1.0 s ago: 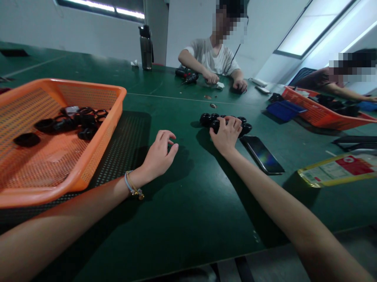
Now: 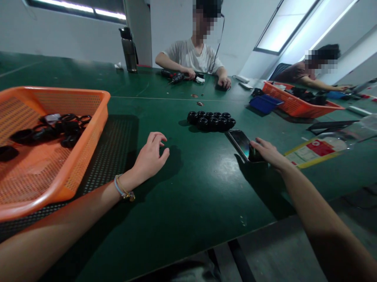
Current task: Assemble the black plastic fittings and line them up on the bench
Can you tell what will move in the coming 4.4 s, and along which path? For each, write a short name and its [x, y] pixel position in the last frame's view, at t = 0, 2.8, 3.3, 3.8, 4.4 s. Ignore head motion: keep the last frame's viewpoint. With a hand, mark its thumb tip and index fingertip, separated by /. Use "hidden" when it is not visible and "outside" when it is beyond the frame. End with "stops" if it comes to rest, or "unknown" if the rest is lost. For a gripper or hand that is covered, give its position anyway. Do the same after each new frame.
black plastic ring nut: hidden [77, 135] [59, 106] [161, 165] [156, 159]
left hand: [167, 148]/[167, 144] [81, 143]/[90, 134] [76, 121]/[73, 112] [167, 176]/[162, 163] [158, 171]/[159, 150]

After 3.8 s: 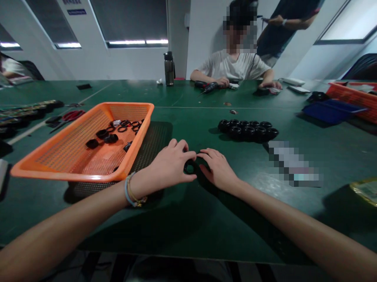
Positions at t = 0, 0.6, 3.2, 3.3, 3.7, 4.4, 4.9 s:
black plastic ring nut: [190, 166] [185, 161] [193, 164] [193, 164] [204, 162] stops
black threaded fitting body: [111, 139] [111, 139] [112, 136] [115, 124] [193, 150] [184, 162] [185, 158]
left hand: [195, 177]/[191, 164] [186, 172]/[189, 153] [125, 136]/[113, 133] [126, 129]/[118, 127] [199, 159]/[196, 147] [189, 170]/[187, 158] [188, 162]/[189, 155]
right hand: [202, 164]/[196, 157] [196, 170]/[188, 165] [194, 172]/[188, 159] [194, 172]/[188, 159] [201, 169]/[196, 152] [198, 163]/[198, 156] [198, 161]/[198, 155]

